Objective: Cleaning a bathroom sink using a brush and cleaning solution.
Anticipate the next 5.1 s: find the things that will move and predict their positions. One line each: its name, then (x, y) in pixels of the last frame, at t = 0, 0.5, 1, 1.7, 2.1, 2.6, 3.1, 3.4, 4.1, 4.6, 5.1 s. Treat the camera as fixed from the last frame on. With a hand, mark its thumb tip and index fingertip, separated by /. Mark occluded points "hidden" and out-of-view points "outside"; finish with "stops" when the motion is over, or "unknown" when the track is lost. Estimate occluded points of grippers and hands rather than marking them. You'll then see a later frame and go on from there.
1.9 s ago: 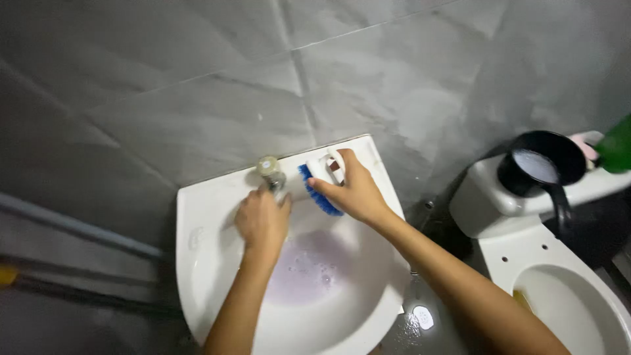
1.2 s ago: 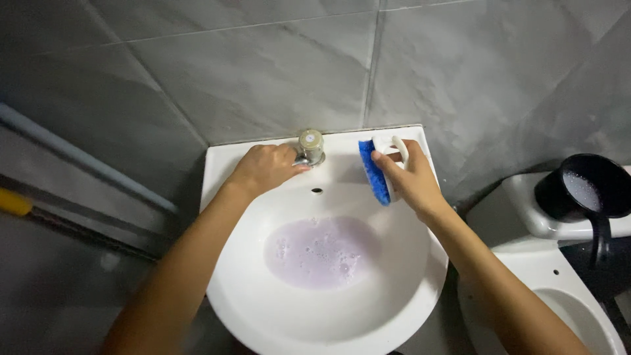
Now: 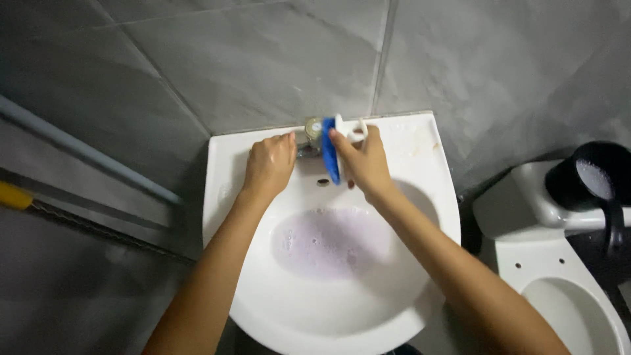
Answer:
white scrub brush with blue bristles: (339, 148) (340, 137) (334, 138) (318, 212) (326, 119) (334, 115) (324, 118) (328, 114) (310, 133) (323, 116) (321, 132)
chrome faucet with round knob: (312, 140) (313, 141) (308, 141) (315, 142) (314, 146) (315, 144) (313, 145) (313, 146) (314, 145) (315, 145) (297, 144)
left hand: (294, 136)/(290, 154) (296, 136)/(289, 150) (296, 136)/(290, 148) (295, 138)/(292, 147) (294, 150)/(289, 152) (300, 135)/(295, 147) (300, 138)/(295, 148) (300, 136)/(295, 147) (294, 142)/(295, 141) (300, 137)/(294, 145) (285, 138)/(283, 146)
right hand: (333, 132)/(354, 130) (335, 121)/(354, 121) (323, 133)/(355, 109) (322, 217)/(322, 215) (300, 129)/(316, 87) (313, 128)/(339, 102) (309, 136)/(323, 94) (312, 125)/(337, 99) (299, 143)/(319, 104) (306, 127)/(332, 100) (306, 146)/(328, 109)

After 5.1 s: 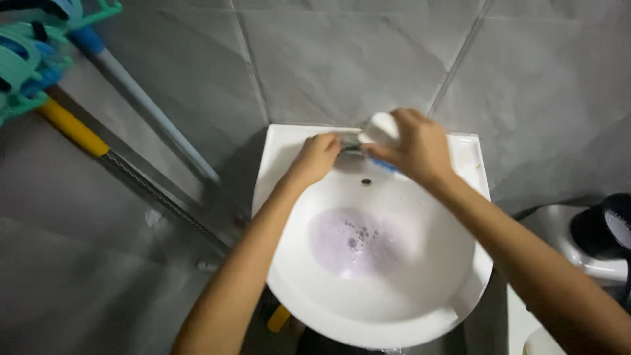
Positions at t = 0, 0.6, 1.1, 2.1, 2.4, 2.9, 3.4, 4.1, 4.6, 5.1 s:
white scrub brush with blue bristles: (381, 139) (324, 151) (336, 147) (335, 161) (340, 161) (380, 168) (374, 158) (378, 240) (359, 263) (395, 126)
chrome faucet with round knob: (353, 148) (366, 139) (366, 139) (366, 139) (366, 139) (366, 139) (366, 139) (366, 139) (366, 139) (358, 142)
left hand: (339, 141)/(334, 149) (295, 157)/(298, 151) (297, 165)/(294, 157) (312, 132)/(320, 136) (313, 134)/(320, 138) (319, 145)/(322, 139) (316, 130)/(324, 141) (327, 153)/(328, 146) (334, 219)/(331, 237) (365, 125)/(369, 106)
right hand: (365, 150)/(391, 120) (313, 159)/(325, 120) (323, 145)/(343, 115) (325, 161)/(356, 136) (323, 165)/(355, 137) (378, 191)/(385, 166) (379, 176)/(377, 160) (387, 253)/(368, 222) (359, 251)/(343, 265) (383, 122)/(406, 105)

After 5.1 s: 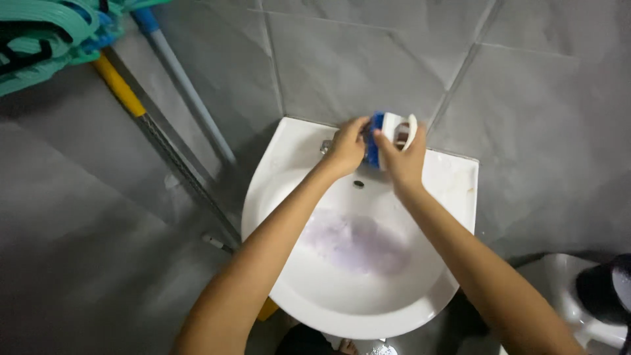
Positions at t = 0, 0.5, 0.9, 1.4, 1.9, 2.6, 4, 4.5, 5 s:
white scrub brush with blue bristles: (388, 138) (380, 147) (388, 141) (382, 141) (355, 123) (370, 140) (461, 159) (354, 133) (328, 150)
chrome faucet with round knob: (353, 148) (358, 154) (363, 153) (361, 153) (363, 156) (350, 149) (353, 148) (298, 106) (298, 106)
left hand: (363, 134)/(369, 117) (350, 161)/(350, 152) (354, 160)/(352, 153) (353, 160)/(349, 153) (352, 160)/(348, 152) (349, 158)/(348, 149) (364, 166)/(360, 164) (349, 190)/(342, 189) (316, 167)/(319, 167)
right hand: (377, 132)/(403, 121) (364, 161)/(389, 134) (372, 149)/(401, 134) (369, 155)/(398, 126) (343, 131)/(359, 101) (357, 149)/(379, 125) (446, 157)/(470, 145) (348, 150)/(357, 108) (341, 161)/(342, 141)

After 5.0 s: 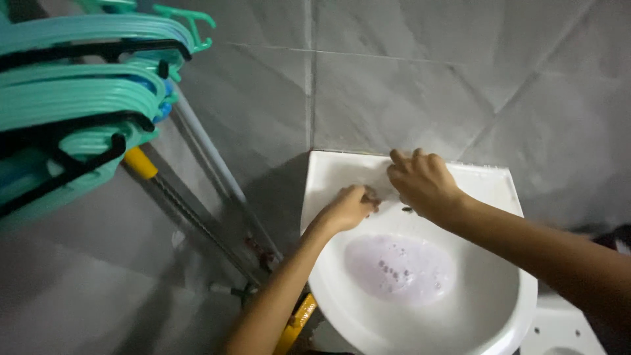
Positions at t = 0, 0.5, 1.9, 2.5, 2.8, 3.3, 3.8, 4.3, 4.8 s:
white scrub brush with blue bristles: (392, 183) (393, 184) (401, 180) (439, 184) (449, 206) (438, 208) (434, 207) (408, 207) (407, 286)
chrome faucet with round knob: (425, 162) (425, 162) (425, 162) (425, 162) (425, 162) (425, 162) (425, 162) (425, 162) (452, 174)
left hand: (380, 203)/(375, 200) (376, 206)/(373, 200) (387, 172)/(390, 166) (415, 184)/(416, 179) (417, 190)/(415, 187) (408, 207)/(408, 210) (391, 210)/(402, 208) (389, 199)/(396, 194) (444, 218)/(414, 182)
right hand: (410, 193)/(408, 173) (408, 193)/(404, 167) (401, 183)/(401, 163) (428, 202)/(434, 170) (437, 203)/(455, 189) (427, 204)/(447, 199) (425, 226)/(435, 198) (407, 235)/(402, 199) (414, 306)/(398, 265)

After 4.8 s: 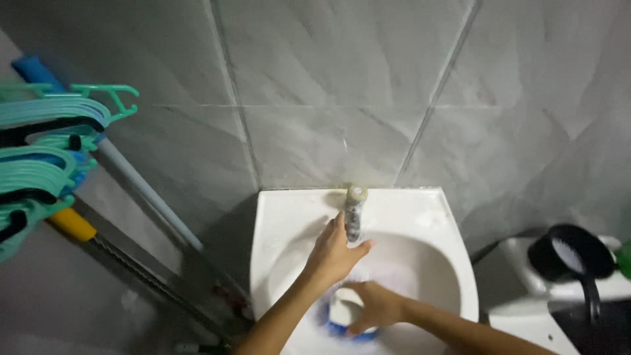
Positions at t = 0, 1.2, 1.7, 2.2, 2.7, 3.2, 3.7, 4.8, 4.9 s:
white scrub brush with blue bristles: (347, 314) (414, 211) (408, 204) (396, 200) (396, 206) (428, 217) (381, 284) (381, 191) (380, 191)
chrome faucet with round knob: (354, 209) (375, 199) (370, 199) (365, 196) (363, 198) (358, 201) (358, 201) (359, 194) (359, 195)
left hand: (370, 244)/(343, 211) (366, 220)/(350, 204) (350, 197)/(340, 212) (348, 196)/(337, 211) (348, 198)/(337, 210) (363, 208)/(353, 201) (349, 300)/(346, 299) (371, 204)/(361, 187) (370, 204)/(359, 187)
right hand: (353, 335)/(339, 293) (407, 230)/(401, 196) (400, 223)/(405, 187) (389, 213)/(399, 183) (387, 220)/(403, 196) (452, 211)/(421, 182) (372, 274)/(373, 264) (374, 208)/(381, 177) (376, 207)/(381, 179)

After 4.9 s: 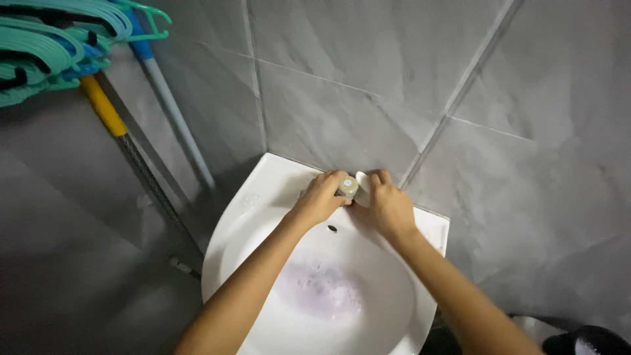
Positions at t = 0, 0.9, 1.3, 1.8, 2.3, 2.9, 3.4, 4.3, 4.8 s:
white scrub brush with blue bristles: (364, 191) (368, 194) (382, 211) (378, 212) (371, 199) (368, 218) (378, 209) (348, 228) (346, 221)
left hand: (349, 201)/(346, 180) (352, 202)/(348, 181) (350, 201)/(346, 178) (352, 200)/(348, 178) (351, 200)/(349, 178) (344, 198)/(348, 178) (342, 203)/(344, 189) (333, 201)/(327, 207) (330, 197)/(323, 204)
right hand: (352, 204)/(369, 179) (356, 207)/(372, 175) (375, 225)/(371, 187) (372, 223)/(371, 194) (359, 215)/(375, 182) (355, 230)/(378, 209) (365, 220)/(386, 194) (333, 246)/(345, 216) (353, 220)/(353, 209)

